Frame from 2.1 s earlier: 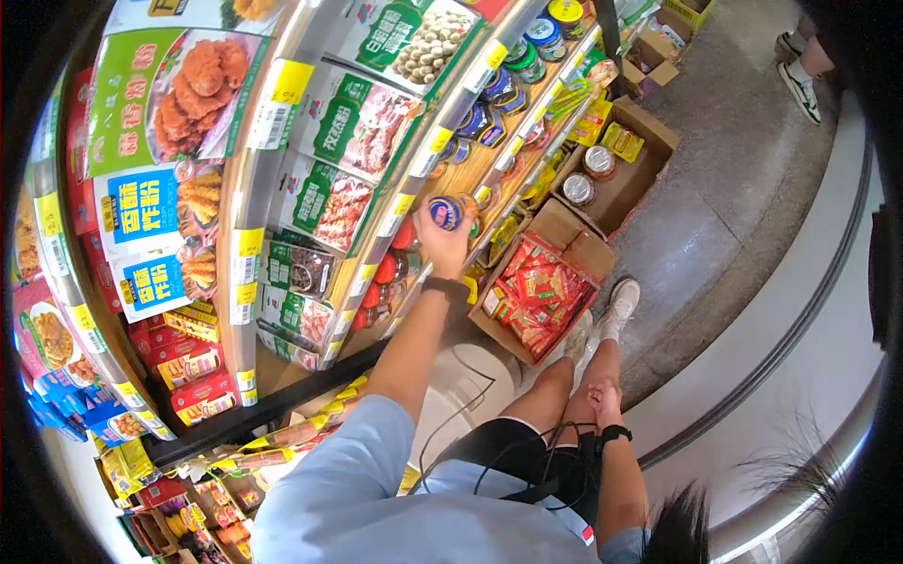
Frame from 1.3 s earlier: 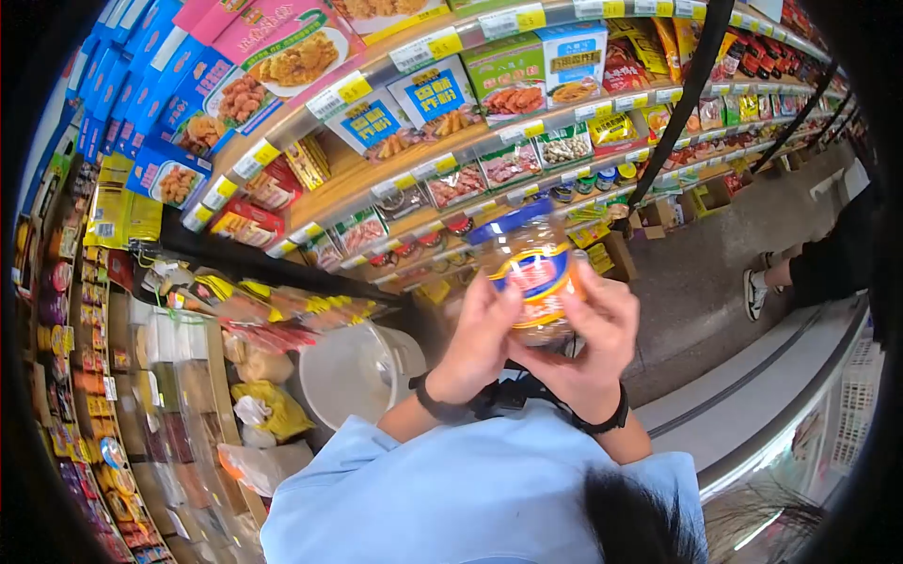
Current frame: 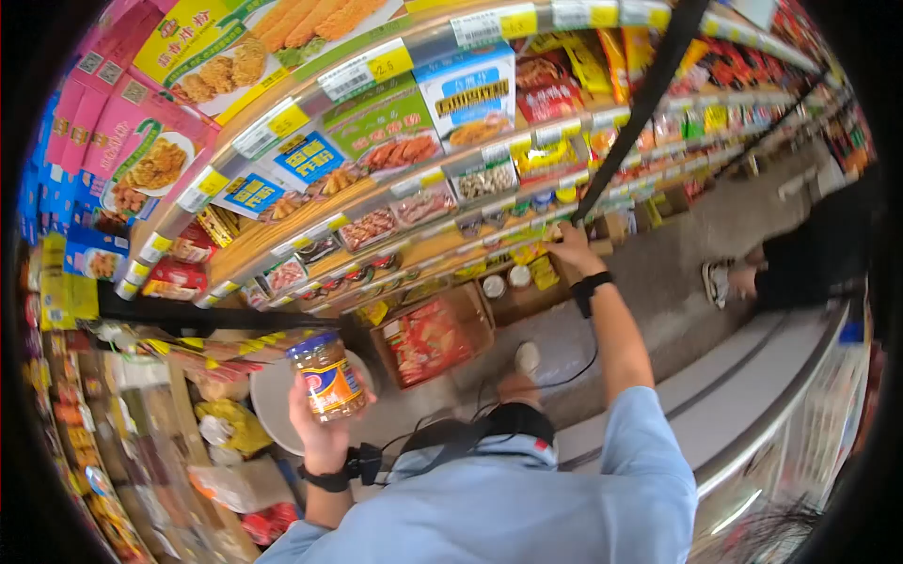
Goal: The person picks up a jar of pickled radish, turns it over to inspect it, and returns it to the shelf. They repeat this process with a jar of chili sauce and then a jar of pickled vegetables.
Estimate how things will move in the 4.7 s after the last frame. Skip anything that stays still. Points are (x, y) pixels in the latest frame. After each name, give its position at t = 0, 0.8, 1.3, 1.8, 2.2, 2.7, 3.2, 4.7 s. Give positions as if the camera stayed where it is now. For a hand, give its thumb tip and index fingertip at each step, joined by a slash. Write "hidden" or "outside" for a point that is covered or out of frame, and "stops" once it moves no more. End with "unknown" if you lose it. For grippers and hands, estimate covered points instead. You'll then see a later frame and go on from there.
orange-labeled sauce jar with blue lid: (327, 376) (307, 297) (289, 337) (256, 362) (224, 494) (211, 473) (210, 236) (223, 242)
teal-labeled pickled vegetable jar with blue lid: (555, 233) (543, 202) (545, 206) (575, 240) (533, 221) (365, 372) (303, 320) (235, 443)
left hand: (290, 373)/(335, 350) (246, 335)/(294, 245) (219, 386)/(262, 259) (199, 396)/(235, 278) (178, 477)/(196, 409) (186, 469)/(203, 423) (233, 224)/(207, 230) (175, 520)/(189, 482)
right hand: (546, 241)/(554, 228) (532, 208)/(554, 207) (537, 211)/(547, 197) (565, 247)/(571, 221) (494, 301)/(370, 216) (261, 463)/(243, 391) (157, 403)/(185, 348) unknown

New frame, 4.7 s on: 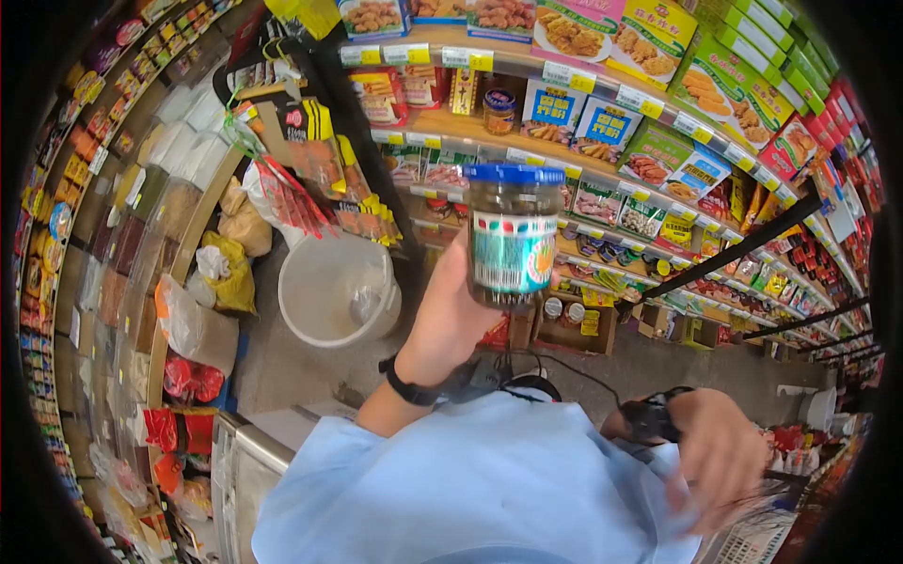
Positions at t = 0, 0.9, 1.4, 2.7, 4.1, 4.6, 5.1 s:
teal-labeled pickled vegetable jar with blue lid: (512, 234) (532, 222) (565, 218) (573, 237) (567, 197) (546, 184) (492, 214)
left hand: (448, 236)/(520, 216) (486, 230)/(535, 209) (525, 229)/(564, 208) (513, 232)/(571, 202) (502, 182)/(565, 171) (471, 177)/(542, 155) (419, 220)/(488, 189)
right hand: (749, 494)/(717, 515) (853, 266)/(813, 115) unknown

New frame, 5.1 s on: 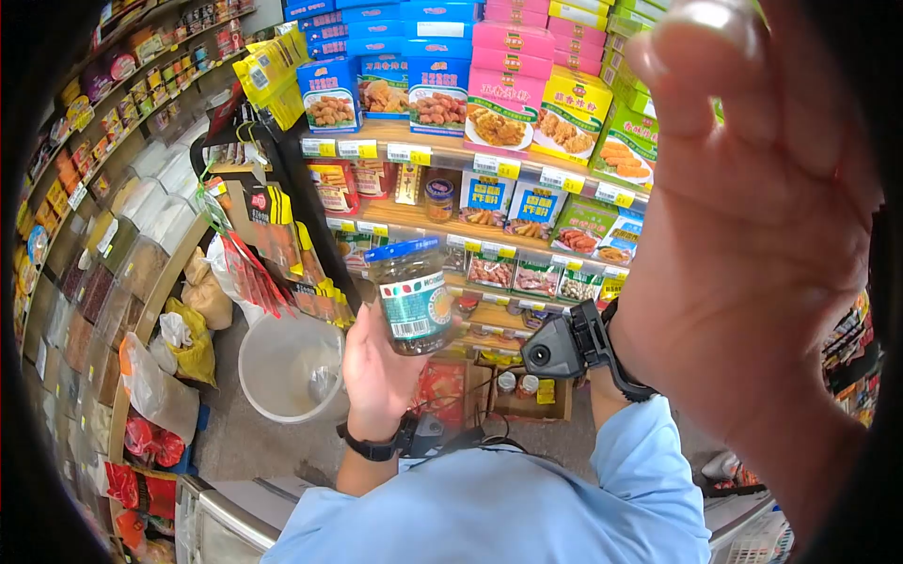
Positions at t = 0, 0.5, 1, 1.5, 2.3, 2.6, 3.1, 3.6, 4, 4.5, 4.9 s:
teal-labeled pickled vegetable jar with blue lid: (413, 296) (406, 291) (404, 278) (397, 278) (552, 257) (632, 244) (675, 253) (668, 156) (513, 78) hidden hidden
left hand: (356, 302)/(411, 276) (362, 305)/(407, 270) (363, 318)/(406, 252) (352, 306)/(403, 261) (538, 294)/(540, 240) (632, 275)/(608, 225) (685, 279)/(647, 232) (700, 207)/(627, 113) (653, 216)/(207, 24) unknown
right hand: (774, 358)/(777, 201) (700, 515)/(764, 100) outside outside (561, 327)/(597, 283) (637, 302)/(659, 270) (678, 302)/(692, 276) (652, 243)/(679, 192) (542, 289)/(575, 155) (175, 425)/(142, 349) (122, 447)/(86, 408)

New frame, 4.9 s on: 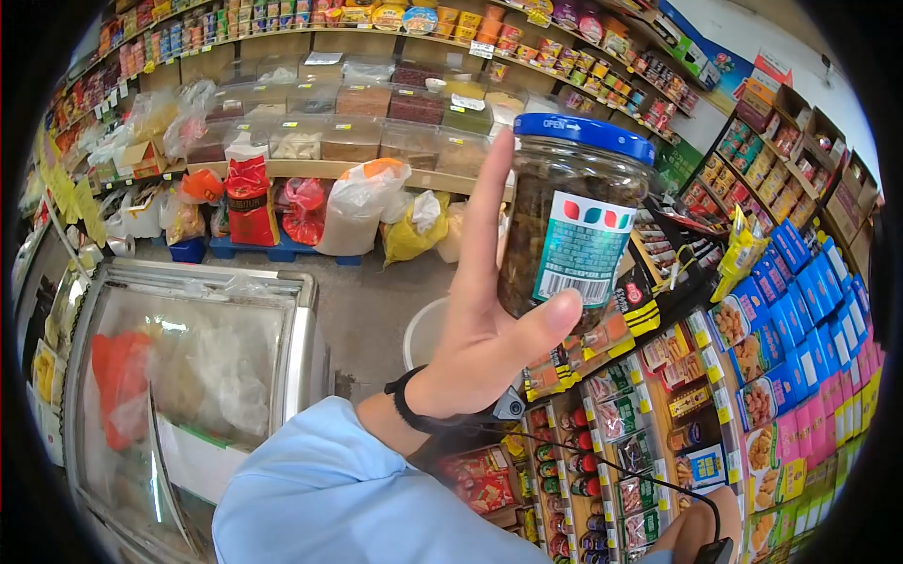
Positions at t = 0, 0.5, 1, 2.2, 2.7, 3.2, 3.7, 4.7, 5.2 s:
teal-labeled pickled vegetable jar with blue lid: (570, 226) (476, 233) (542, 335) (323, 321) (294, 308) (314, 296) (314, 298) (295, 299) (310, 299)
left hand: (594, 300)/(492, 138) (495, 329)/(402, 151) (517, 407)/(480, 225) (295, 375)/(296, 281) (287, 392)/(257, 277) unknown
right hand: (682, 464)/(747, 444) (629, 465)/(704, 451) (533, 459)/(604, 451) (339, 395)/(329, 364) (315, 375)/(311, 347) (315, 363)/(306, 334) (317, 366)/(306, 338) (314, 366)/(300, 347) (311, 364)/(296, 347)

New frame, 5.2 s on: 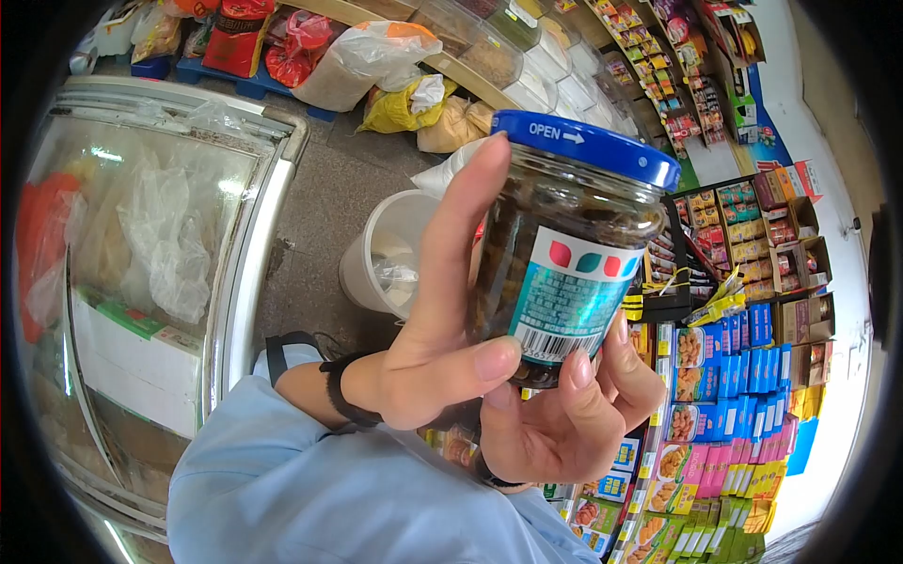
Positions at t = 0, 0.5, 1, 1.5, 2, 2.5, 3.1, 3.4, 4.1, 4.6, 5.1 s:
teal-labeled pickled vegetable jar with blue lid: (567, 250) (569, 249) (568, 251) (569, 255) (568, 255) (566, 247) (566, 242) (568, 243) (599, 281) (635, 335) (650, 379)
right hand: (490, 353)/(563, 360) (492, 354)/(573, 355) (483, 359)/(573, 363) (489, 364)/(574, 362) (492, 364)/(572, 358) (494, 355)/(569, 347) (496, 351)/(576, 337) (499, 351)/(575, 336) (511, 378)/(588, 374) (546, 416)/(619, 412) (569, 438)/(643, 435)

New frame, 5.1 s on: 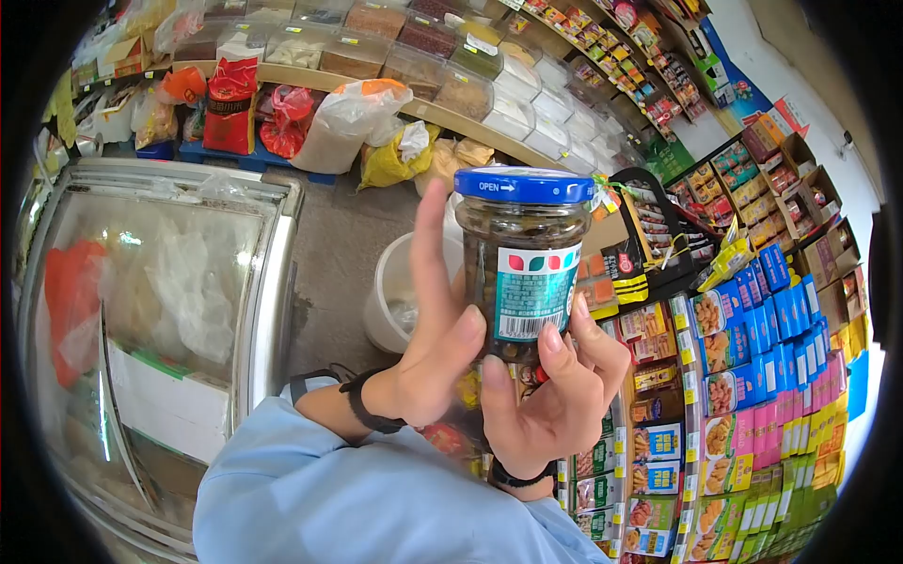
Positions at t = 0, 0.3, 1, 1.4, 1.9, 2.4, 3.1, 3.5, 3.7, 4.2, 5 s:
teal-labeled pickled vegetable jar with blue lid: (521, 262) (547, 269) (669, 373) (711, 442) (710, 469) (707, 478) (699, 482) (682, 492) (687, 491) (686, 490) (700, 483)
left hand: (483, 312)/(443, 180) (552, 328)/(486, 190) (674, 430)/(673, 314) (711, 457)/(713, 424) (724, 454)/(714, 469) (727, 474)/(714, 476) (706, 467)/(693, 470) (686, 500)/(713, 476) (688, 498)/(714, 471) (687, 493)/(716, 470) (696, 499)/(705, 465)
right hand: (488, 358)/(542, 327) (531, 348)/(595, 295) (659, 423)/(659, 392) (682, 472)/(707, 467) (672, 494)/(708, 495) (679, 492)/(702, 494) (681, 493)/(696, 497) (669, 481)/(682, 488) (678, 478)/(692, 488) (682, 480)/(686, 488) (679, 494)/(688, 495)

